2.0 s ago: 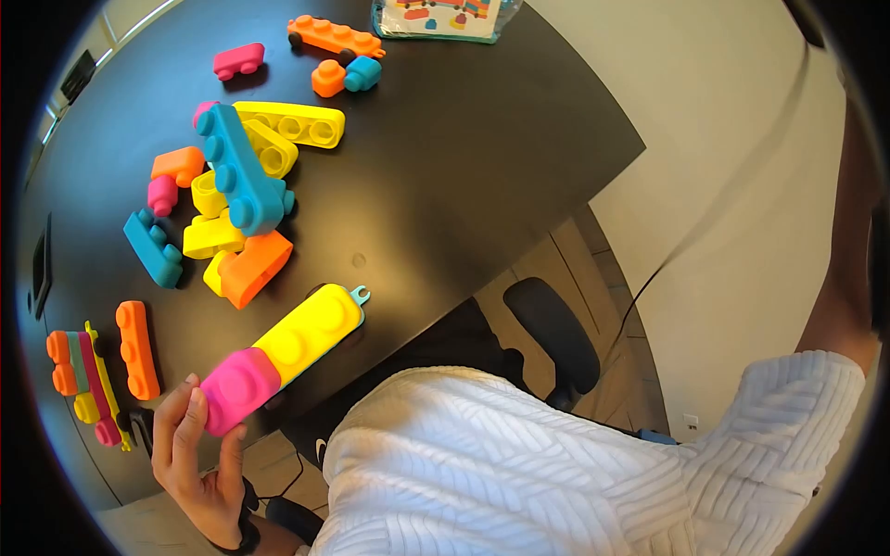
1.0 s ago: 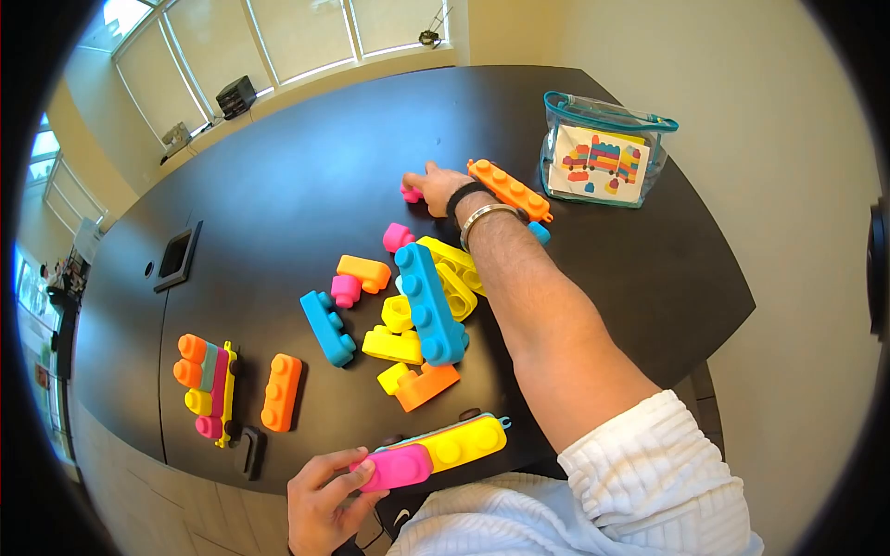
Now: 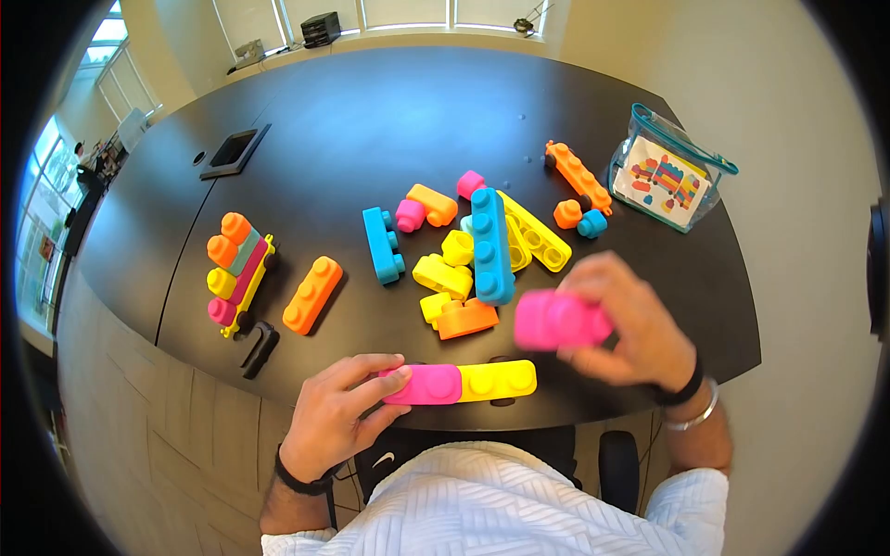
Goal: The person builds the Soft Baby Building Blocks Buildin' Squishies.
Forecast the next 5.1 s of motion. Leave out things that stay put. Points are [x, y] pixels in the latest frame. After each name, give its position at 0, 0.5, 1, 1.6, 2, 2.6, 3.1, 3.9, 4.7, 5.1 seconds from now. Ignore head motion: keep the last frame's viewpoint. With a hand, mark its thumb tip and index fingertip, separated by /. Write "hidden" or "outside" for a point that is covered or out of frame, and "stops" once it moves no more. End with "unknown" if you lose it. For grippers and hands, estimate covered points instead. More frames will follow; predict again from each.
stacked block car with mint wheeled base: [459, 384] [442, 388] [445, 385] [457, 395] hidden hidden hidden hidden [538, 373] [648, 350]
pink two-stud block: [560, 320] [491, 381] [498, 378] [505, 387] hidden hidden hidden hidden hidden hidden
long blue four-stud block: [491, 245] [491, 245] [492, 242] [484, 349] [470, 379] [470, 382] [480, 382] [506, 371] [632, 349] [676, 338]
orange one-stud block: [567, 214] [567, 214] [567, 214] [567, 214] [567, 214] [567, 214] [563, 215] [458, 390] [573, 361] [701, 331]
left hand: [403, 405]/[405, 370] [402, 405]/[398, 373] [404, 408]/[397, 370] [417, 408]/[379, 335] [420, 410]/[402, 346] [422, 415]/[415, 354] [428, 412]/[420, 351] [451, 405]/[421, 331] [440, 403]/[425, 350] [425, 386]/[411, 353]
right hand: [565, 347]/[563, 292] [498, 402]/[475, 356] [496, 316]/[486, 277] [563, 371]/[564, 350] [520, 400]/[489, 391] [522, 435]/[508, 371] [567, 221]/[558, 205] [490, 420]/[467, 387] [556, 396]/[566, 354] [666, 353]/[714, 295]

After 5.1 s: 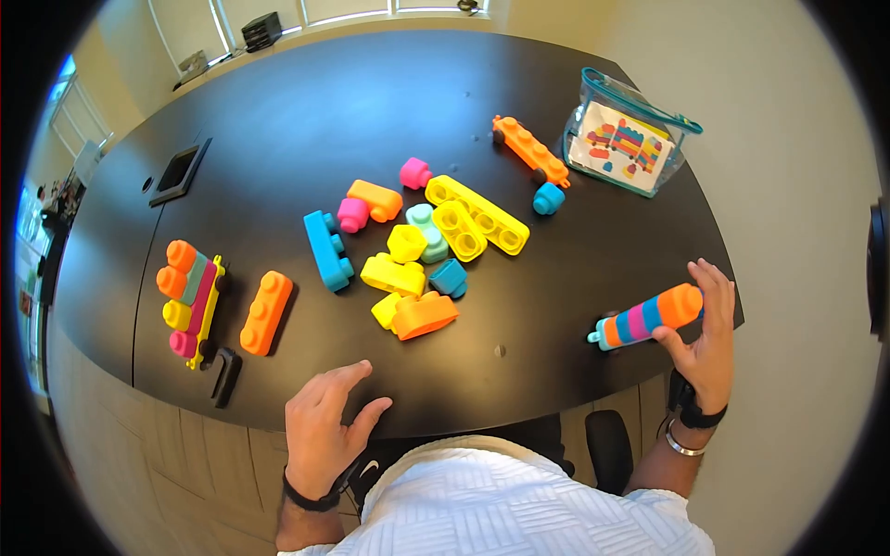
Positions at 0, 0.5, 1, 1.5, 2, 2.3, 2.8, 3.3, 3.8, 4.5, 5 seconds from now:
stacked block car with mint wheeled base: [623, 329] [677, 280] [685, 285] stops
long blue four-stud block: [652, 314] [701, 254] [718, 262] stops
orange one-stud block: [680, 304] [713, 235] stops
orange wheeled base: [531, 150] [531, 150] [531, 150] [538, 156] [608, 235] [633, 282] [568, 326] [451, 355] [432, 358] [436, 357] [463, 353]
blue three-stud block: [328, 250] [328, 250] [328, 250] [328, 250] [328, 250] [328, 250] [328, 250] [328, 250] [328, 250] [297, 246] [410, 364]
left hand: [387, 398]/[366, 366] [386, 400]/[363, 367] [367, 397]/[343, 370] [350, 402]/[324, 378] [360, 397]/[340, 373] [361, 403]/[340, 378] [369, 406]/[349, 383] [384, 407]/[370, 373] [348, 308]/[355, 259] [285, 284]/[291, 265] [395, 387]/[377, 373]
right hand: [644, 332]/[690, 266] [682, 246]/[720, 232] [610, 214]/[622, 197] [569, 193]/[554, 166] [610, 291]/[626, 258] [627, 311]/[647, 281] [587, 338]/[566, 317] [511, 374]/[503, 351] [521, 378]/[516, 355] [514, 387]/[508, 365] [492, 400]/[475, 369]

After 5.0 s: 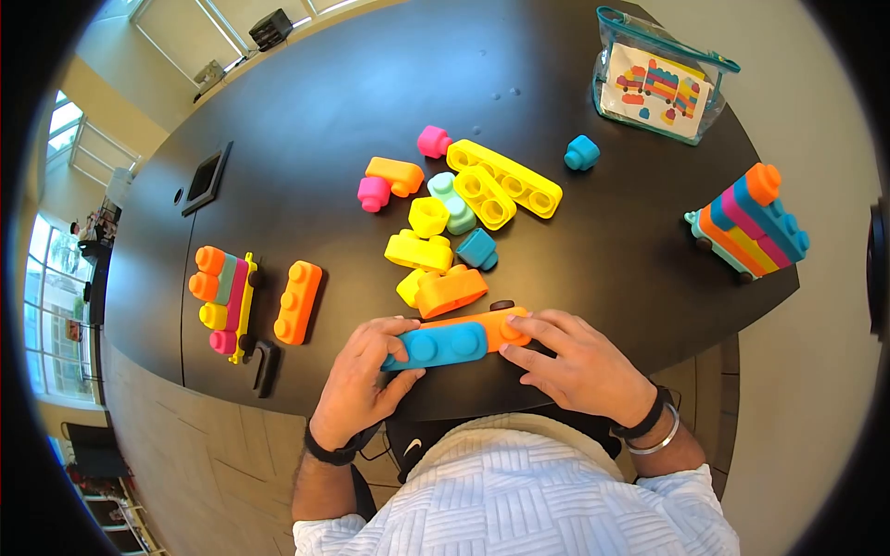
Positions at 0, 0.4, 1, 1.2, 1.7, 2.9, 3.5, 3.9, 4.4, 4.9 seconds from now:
orange wheeled base: [494, 331] [495, 330] [495, 327] [491, 345] [480, 346] hidden hidden hidden hidden hidden
blue three-stud block: [435, 346] [438, 340] [440, 340] [438, 355] [428, 361] [435, 365] [443, 370] [448, 372] [442, 371] [450, 369]
yellow one-stud block: [428, 215] [428, 215] [428, 215] [428, 215] [428, 215] [493, 351] [505, 364] [511, 368] hidden hidden
orange two-stud block: [451, 291] [451, 291] [451, 291] [451, 291] [451, 291] [451, 291] [462, 317] [482, 325] [498, 359] [499, 361]
left hand: [422, 370]/[400, 358] [428, 364]/[431, 310] [434, 365]/[434, 313] [427, 381]/[429, 329] [422, 385]/[419, 336] [423, 387]/[424, 340] [434, 390]/[434, 343] [438, 390]/[440, 344] [447, 389]/[449, 340] [455, 406]/[454, 341]
right hand: [526, 380]/[505, 348] [516, 376]/[480, 345] [511, 369]/[473, 333] [505, 364]/[476, 327] [437, 245]/[412, 229] [508, 370]/[493, 351] [462, 341]/[454, 279] [478, 347]/[476, 314] [501, 376]/[473, 360] [497, 380]/[482, 372]

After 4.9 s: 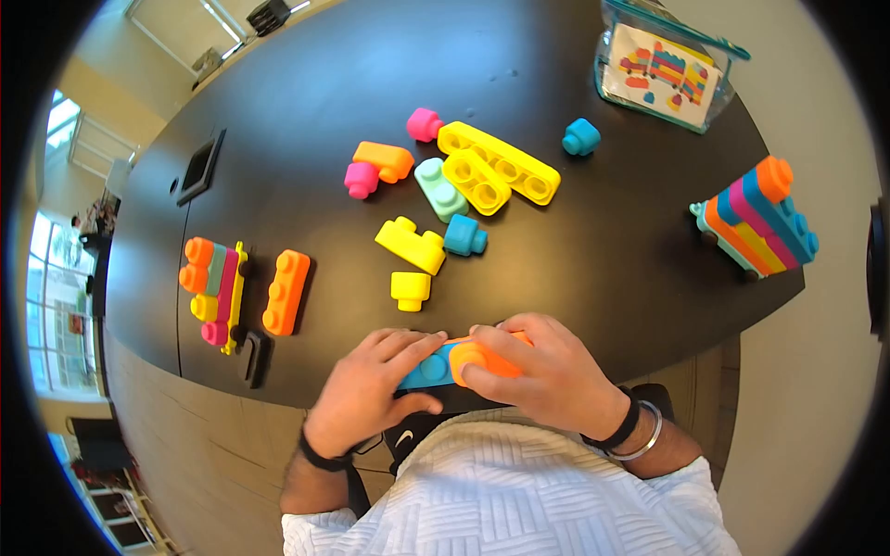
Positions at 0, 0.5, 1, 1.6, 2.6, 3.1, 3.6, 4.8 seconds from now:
orange two-stud block: [487, 359] [496, 357] [499, 361] [492, 363] [487, 361] [486, 361] hidden [509, 361]
orange two-stud block: [384, 161] [384, 161] [388, 183] [337, 351] [416, 369] [410, 372] hidden [413, 321]
yellow one-stud block: [410, 291] [410, 291] [410, 291] [410, 291] [410, 291] [414, 291] [468, 397] [472, 352]
yellow two-stud block: [410, 245] [410, 245] [410, 245] [410, 245] [410, 245] [410, 245] [410, 245] [373, 336]
left hand: [441, 403]/[441, 337] [378, 161]/[369, 137] [372, 200]/[381, 164] [342, 372]/[329, 308] [429, 406]/[421, 327] [399, 316]/[416, 278] [450, 418]/[454, 367] [367, 358]/[363, 307]
right hand: [485, 378]/[466, 371] [496, 373]/[469, 368] [492, 370]/[469, 365] [494, 372]/[468, 367] [493, 367]/[470, 365] [493, 370]/[466, 363] [471, 411]/[453, 422] [473, 376]/[447, 355]

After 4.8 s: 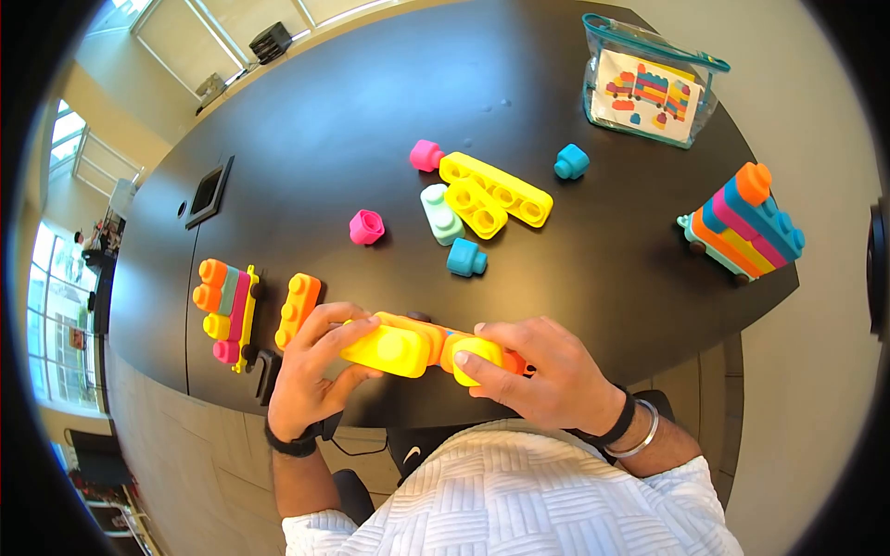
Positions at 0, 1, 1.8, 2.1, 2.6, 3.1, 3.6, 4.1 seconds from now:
yellow one-stud block: [476, 360] [455, 373] [469, 372] [468, 371] [475, 369] [469, 374] [471, 370] [478, 371]
yellow two-stud block: [384, 349] [399, 384] [415, 383] [414, 384] [420, 384] [411, 385] [412, 382] [420, 383]
blue one-stud block: [466, 257] [466, 257] [458, 250] [465, 274] [503, 356] [513, 364] [515, 359] [520, 362]
long yellow four-stud block: [498, 186] [498, 186] [498, 186] [498, 186] [498, 186] [498, 186] [496, 186] [531, 205]
left hand: [379, 369]/[375, 321] [407, 400]/[392, 379] [416, 400]/[406, 368] [417, 401]/[405, 369] [421, 402]/[411, 369] [423, 397]/[404, 366] [427, 398]/[406, 365] [432, 401]/[405, 359]
right hand: [477, 383]/[453, 361] [464, 394]/[436, 363] [476, 278]/[448, 262] [487, 293]/[451, 274] [503, 372]/[478, 325] [501, 417]/[457, 319] [521, 205]/[529, 177] [564, 254]/[577, 204]

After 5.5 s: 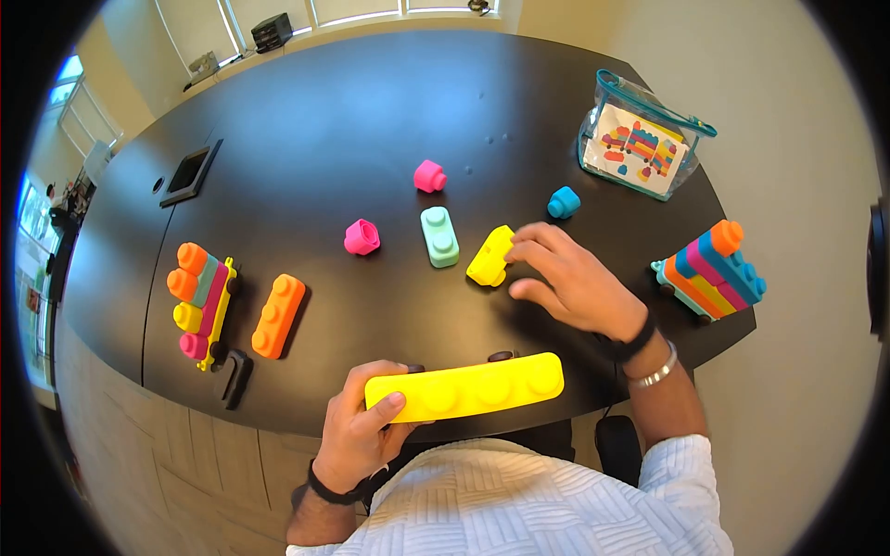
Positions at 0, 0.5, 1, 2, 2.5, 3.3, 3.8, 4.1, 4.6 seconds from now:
long yellow four-stud block: [466, 389] [461, 390] [463, 391] [501, 384] [545, 379] [545, 379] [545, 379] [545, 379] [522, 383]
blue one-stud block: [563, 203] [561, 215] [547, 380] [583, 350] [569, 312] [613, 313] stops
pink one-stud block: [362, 236] [362, 236] [362, 236] [362, 236] [362, 236] [501, 427] [591, 386] [529, 371] [514, 369]
left hand: [425, 409]/[409, 386] [423, 409]/[403, 384] [429, 410]/[408, 384] [430, 419]/[435, 386] [369, 301]/[364, 226] [529, 445]/[531, 443] [475, 324]/[489, 249] [427, 253]/[437, 215] [417, 256]/[433, 222]
right hand: [510, 296]/[512, 254] [562, 230]/[546, 206] [526, 426]/[534, 359] [589, 391]/[597, 318] [566, 313]/[581, 291] [571, 435]/[608, 403] [626, 394]/[658, 381] [560, 399]/[575, 366] [544, 402]/[549, 365]

